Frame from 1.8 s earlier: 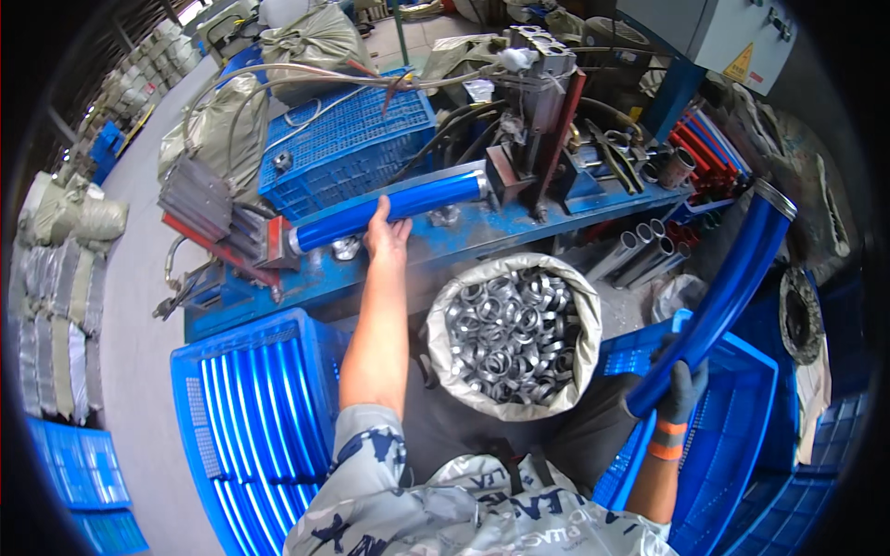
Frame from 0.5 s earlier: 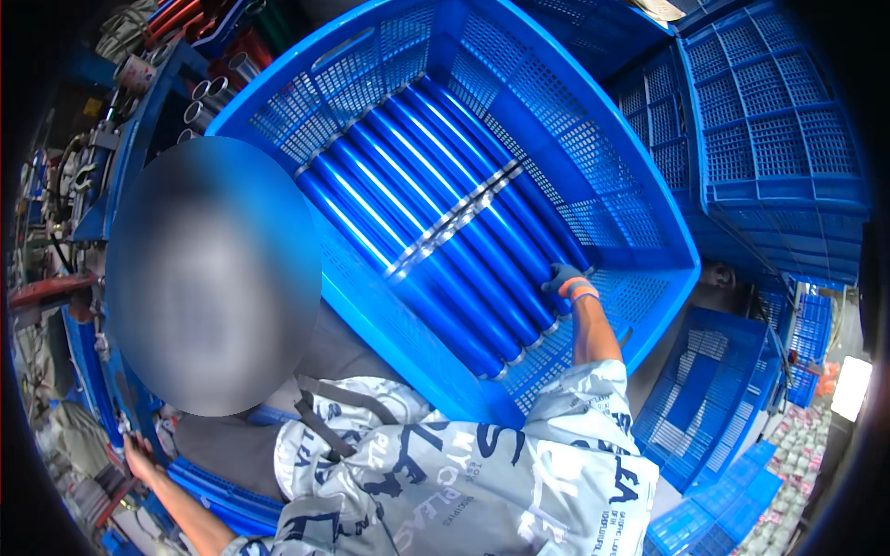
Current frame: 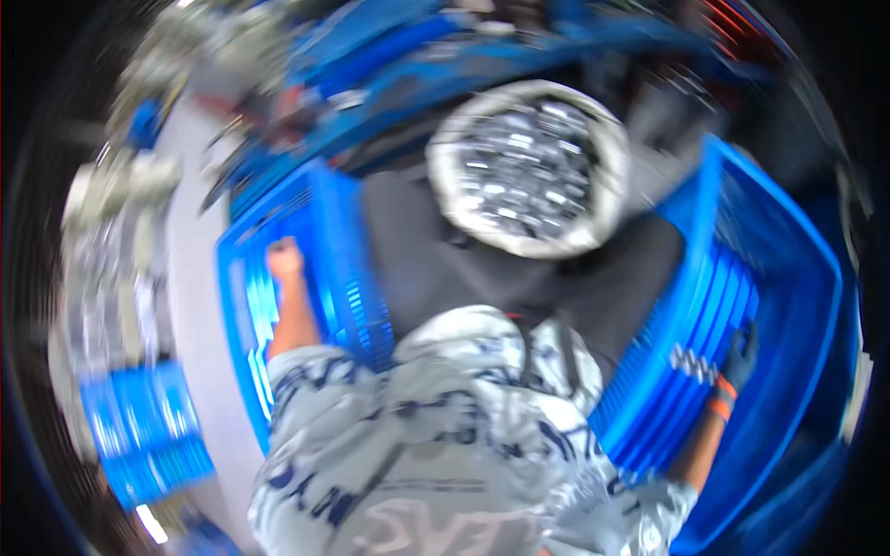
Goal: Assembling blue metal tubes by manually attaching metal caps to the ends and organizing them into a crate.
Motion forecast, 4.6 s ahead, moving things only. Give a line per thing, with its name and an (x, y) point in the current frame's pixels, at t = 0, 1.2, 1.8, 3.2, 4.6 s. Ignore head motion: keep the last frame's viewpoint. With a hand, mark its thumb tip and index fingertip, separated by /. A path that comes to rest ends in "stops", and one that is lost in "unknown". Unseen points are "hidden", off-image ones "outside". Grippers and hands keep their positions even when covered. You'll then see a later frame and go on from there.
blue metal tube: hidden (273, 425) (268, 394) (204, 346) (326, 149)
silver metal cap: hidden hidden hidden (519, 182) (355, 72)
left hand: (289, 238)/(286, 244) (272, 402)/(258, 403) (283, 401)/(252, 395) (218, 339)/(204, 347) (335, 202)/(317, 157)
right hand: (743, 332)/(755, 321) (530, 217)/(520, 201) (529, 218)/(537, 209) (533, 168)/(527, 168) (529, 185)/(538, 168)

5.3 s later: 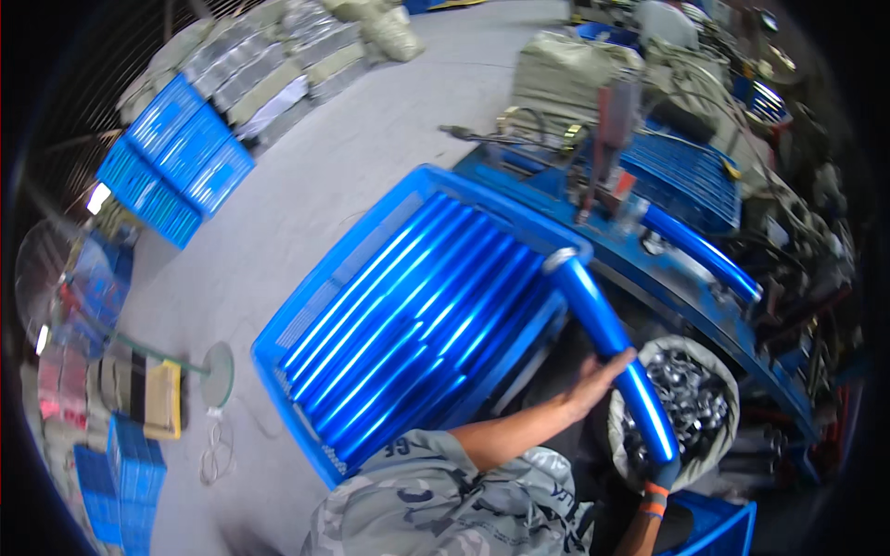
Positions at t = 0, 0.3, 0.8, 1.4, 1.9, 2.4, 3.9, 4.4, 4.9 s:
blue metal tube: (699, 250) (699, 250) (699, 250) (705, 241) (722, 188) hidden outside hidden hidden
blue metal tube: (619, 354) (615, 354) (624, 366) (625, 303) (663, 271) (698, 237) (691, 221) stops
silver metal cap: (560, 260) (545, 291) (559, 289) (550, 251) (595, 205) (633, 190) (628, 183) stops
silver metal cap: hidden (678, 427) (691, 429) (720, 353) (749, 327) (762, 281) hidden (754, 265) (754, 265)
left hand: (629, 355)/(629, 353) (581, 324)/(595, 324) (595, 339)/(600, 329) (581, 277)/(598, 279) (642, 266)/(644, 266) (693, 224)/(684, 234) (485, 277)/(471, 272) (382, 434)/(377, 428) (420, 342)/(427, 338)
right hand: (654, 450)/(661, 436) (651, 436)/(692, 408) (663, 441)/(694, 411) (739, 279)/(741, 263) (751, 245)/(767, 212) (770, 551)/(788, 540) (701, 553)/(713, 550) (638, 451)/(648, 447) (669, 435)/(670, 430)

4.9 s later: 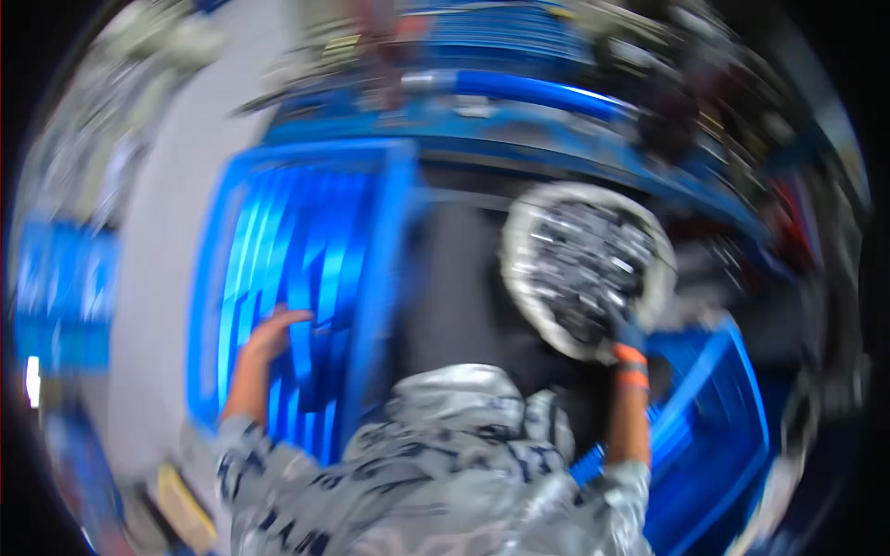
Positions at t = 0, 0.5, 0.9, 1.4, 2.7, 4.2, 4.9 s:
blue metal tube: (533, 90) (533, 90) (533, 90) (533, 90) (533, 90) (716, 500) (597, 521)
blue metal tube: (295, 354) (573, 277) (587, 280) (570, 277) (502, 204) (519, 74) (539, 69)
silver metal cap: hidden (655, 316) (672, 315) (663, 308) (341, 169) hidden hidden
left hand: (308, 323)/(317, 315) (480, 281)/(499, 244) (464, 278)/(496, 240) (465, 273)/(502, 237) (439, 208)/(458, 201) (500, 70)/(506, 78) (491, 134)/(477, 133)
right hand: (604, 305)/(604, 299) (643, 323)/(618, 291) (623, 318)/(632, 280) (605, 319)/(621, 279) (594, 262)/(597, 225) (684, 490)/(689, 494) (578, 542)/(588, 555)

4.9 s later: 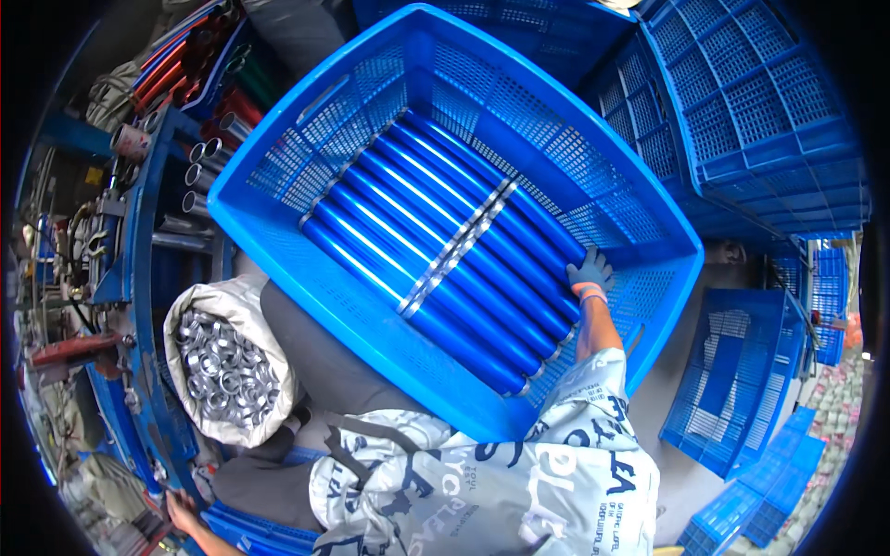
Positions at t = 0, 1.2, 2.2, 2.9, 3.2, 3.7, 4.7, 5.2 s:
silver metal cap: hidden hidden hidden (181, 490) (188, 488) (179, 489) outside outside
silver metal cap: hidden hidden hidden (201, 493) (207, 492) (199, 494) (188, 468) (183, 491)
left hand: (166, 483)/(172, 482) outside outside outside/(189, 538) outside/(189, 545) outside/(190, 541) outside/(196, 555) outside/(205, 549)
right hand: (575, 266)/(597, 244) (246, 417)/(241, 402) (204, 412)/(205, 420) (187, 511)/(167, 462) (207, 510)/(164, 465) (197, 514)/(159, 460) (187, 462)/(189, 467) (197, 510)/(166, 467)

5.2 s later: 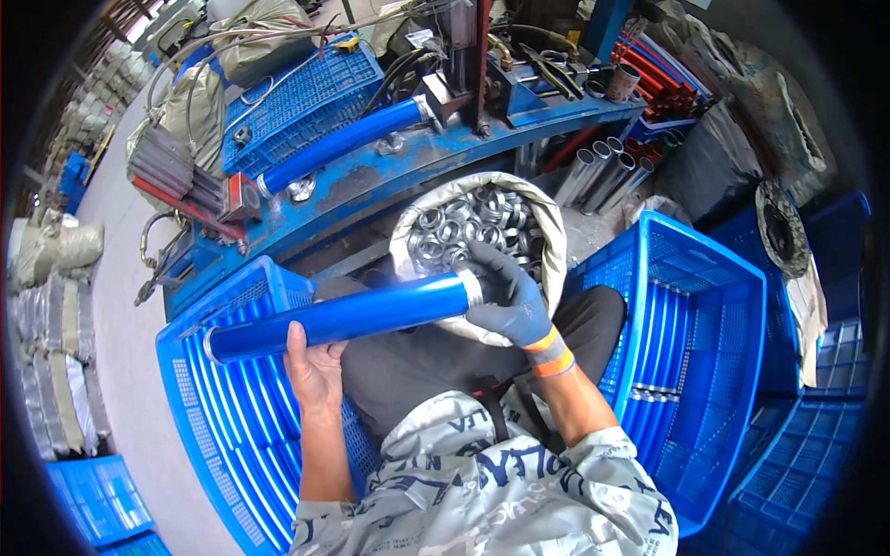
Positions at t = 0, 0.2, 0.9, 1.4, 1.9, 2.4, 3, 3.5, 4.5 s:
blue metal tube: (342, 142) (342, 142) (342, 142) (282, 119) (629, 110) (704, 390) (679, 435) (669, 436) hidden
blue metal tube: (341, 318) (340, 318) (291, 279) (270, 271) (328, 143) (341, 131) stops
silver metal cap: (264, 185) (264, 185) (264, 185) (189, 152) outside (721, 324) (694, 392) (681, 397) hidden
silver metal cap: (423, 110) (423, 110) (423, 110) (391, 87) hidden hidden hidden hidden hidden
silver metal cap: (210, 345) (212, 347) (208, 327) (189, 327) (246, 194) hidden hidden hidden (259, 180)
silver metal cap: (470, 289) (466, 287) (375, 236) (362, 216) (411, 107) hidden hidden hidden (423, 102)
left hand: (291, 326)/(311, 305) (296, 327)/(311, 306) (250, 307)/(277, 289) (258, 297)/(271, 287) (311, 142)/(320, 156) (298, 206)/(307, 200) (318, 227)/(312, 225) (359, 237)/(350, 231) (329, 486)/(313, 489)
right hand: (471, 319)/(470, 251) (463, 322)/(465, 254) (376, 168)/(381, 134) (327, 115)/(320, 91) (603, 213)/(623, 152) (681, 418)/(705, 412) (657, 465)/(680, 462) (657, 458)/(673, 461) (576, 238)/(571, 222)

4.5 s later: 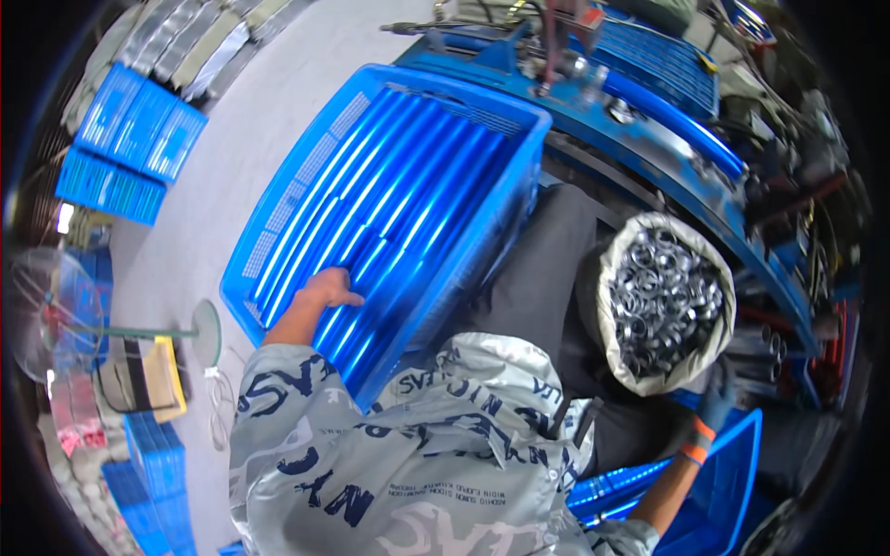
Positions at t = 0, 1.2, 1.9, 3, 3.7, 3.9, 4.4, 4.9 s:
blue metal tube: (334, 299) (527, 157) (604, 255) (562, 189) (590, 203) (585, 185) (554, 138) (679, 113)
silver metal cap: (743, 174) (743, 174) (743, 174) (743, 174) (743, 174) (743, 174) (749, 174) (761, 347)
silver metal cap: hidden (655, 319) (677, 339) (465, 67) (482, 94) (477, 91) (434, 91) (585, 46)
silver metal cap: hidden hidden hidden (681, 292) (683, 300) (684, 262) (653, 185) (756, 185)
left hand: (364, 303)/(347, 291) (502, 178)/(519, 139) (572, 249)/(623, 236) (550, 164)/(555, 159) (579, 183)/(580, 175) (572, 163)/(581, 167) (520, 117)/(547, 128) (676, 105)/(669, 109)
right hand: (716, 371)/(725, 358) (655, 325)/(655, 316) (662, 357)/(695, 318) (662, 300)/(676, 291) (680, 315)/(696, 283) (684, 276)/(696, 247) (714, 144)/(730, 114) (813, 317)/(840, 319)

